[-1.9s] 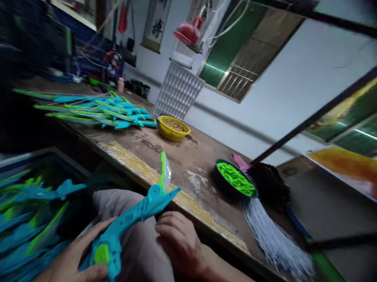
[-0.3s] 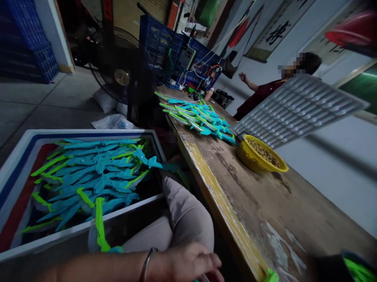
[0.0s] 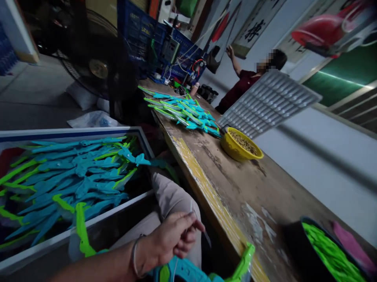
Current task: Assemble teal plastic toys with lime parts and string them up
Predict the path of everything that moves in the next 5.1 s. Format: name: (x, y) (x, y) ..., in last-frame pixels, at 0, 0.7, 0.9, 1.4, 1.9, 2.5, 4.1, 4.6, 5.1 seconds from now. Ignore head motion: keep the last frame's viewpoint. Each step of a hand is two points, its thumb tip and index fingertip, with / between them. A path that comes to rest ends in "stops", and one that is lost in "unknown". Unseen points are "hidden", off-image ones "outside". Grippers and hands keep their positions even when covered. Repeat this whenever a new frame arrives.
teal and lime toy bow: (168, 271) (168, 271) (168, 271) outside (184, 274) outside (161, 280) (158, 274) (155, 268)
white string: (192, 213) (220, 262) outside outside outside outside (242, 233) (187, 251) (120, 205)
left hand: (200, 219)/(203, 235) outside outside outside (253, 249)/(263, 272) outside (214, 187)/(213, 190) (74, 192)/(62, 200) (106, 190)/(108, 196)

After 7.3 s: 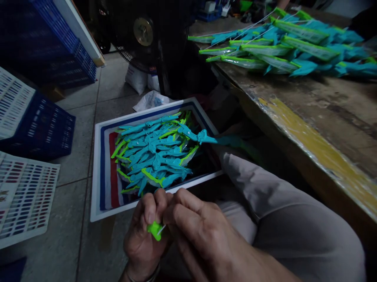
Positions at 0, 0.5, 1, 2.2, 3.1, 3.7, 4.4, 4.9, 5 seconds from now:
teal and lime toy bow: (156, 230) (164, 210) (207, 250) (240, 269) (236, 263) (235, 261) (236, 262) (237, 265) (235, 266)
white string: (162, 229) hidden hidden (236, 245) (231, 243) (202, 208) (215, 220) stops
left hand: (148, 221)/(150, 224) (156, 201)/(160, 207) (171, 185)/(179, 185) (191, 199)/(193, 203) (190, 196)/(189, 206) (191, 199)/(194, 201) (194, 198)/(196, 203) (195, 197)/(200, 192) (197, 197)/(200, 199)
right hand: (173, 230)/(170, 242) (178, 223)/(157, 216) (195, 187)/(190, 208) (197, 217)/(203, 203) (189, 220)/(200, 208) (208, 188)/(210, 203) (196, 204)/(207, 206) (208, 203)/(211, 225) (212, 203)/(214, 228)

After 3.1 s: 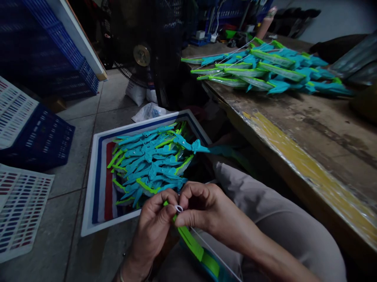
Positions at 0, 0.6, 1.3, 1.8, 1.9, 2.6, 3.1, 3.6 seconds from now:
teal and lime toy bow: (212, 265) (211, 263) (212, 263) (212, 266) (211, 267) (205, 256) (196, 255) (197, 249)
white string: (206, 244) (184, 213) (194, 225) (193, 225) (193, 225) (192, 226) hidden hidden
left hand: (175, 203)/(175, 213) (177, 206)/(180, 208) (179, 205)/(181, 210) (180, 204)/(185, 199) (181, 204)/(185, 206) (180, 204)/(182, 213) (179, 204)/(181, 213) (180, 208)/(179, 215)
right hand: (170, 223)/(184, 214) (189, 195)/(191, 209) (177, 209)/(190, 212) (190, 208)/(190, 228) (192, 209)/(193, 231) (186, 209)/(183, 216) (184, 209)/(188, 227) (186, 213)/(181, 220)

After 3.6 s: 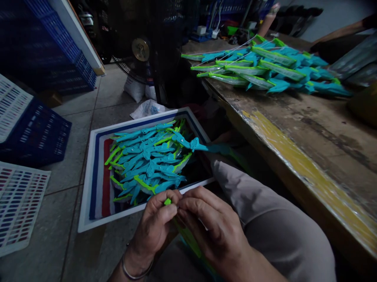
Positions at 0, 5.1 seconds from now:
teal and lime toy bow: (195, 144) (219, 144)

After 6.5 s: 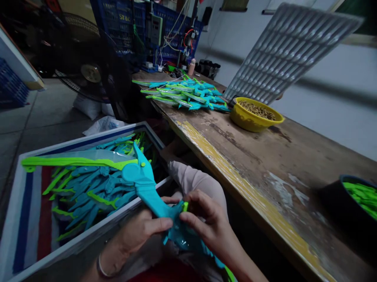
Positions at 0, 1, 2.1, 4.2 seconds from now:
teal and lime toy bow: (176, 222) (179, 207) (183, 208) (235, 213)
small lime plastic cap: (185, 207) (183, 213) (188, 213) (237, 219)
left hand: (173, 220)/(178, 200) (180, 220)/(176, 198) unknown
right hand: (182, 213)/(183, 208) (187, 213)/(193, 189) (188, 212)/(187, 192) (236, 239)/(235, 198)

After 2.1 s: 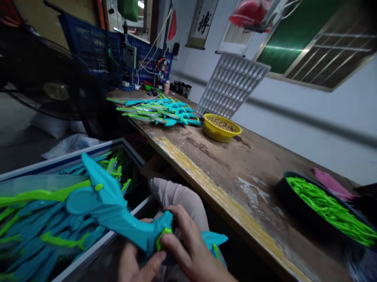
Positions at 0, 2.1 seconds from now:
teal and lime toy bow: (158, 233) (206, 226)
small lime plastic cap: (163, 237) (208, 233)
right hand: (163, 237)/(163, 213) (208, 254)/(206, 211)

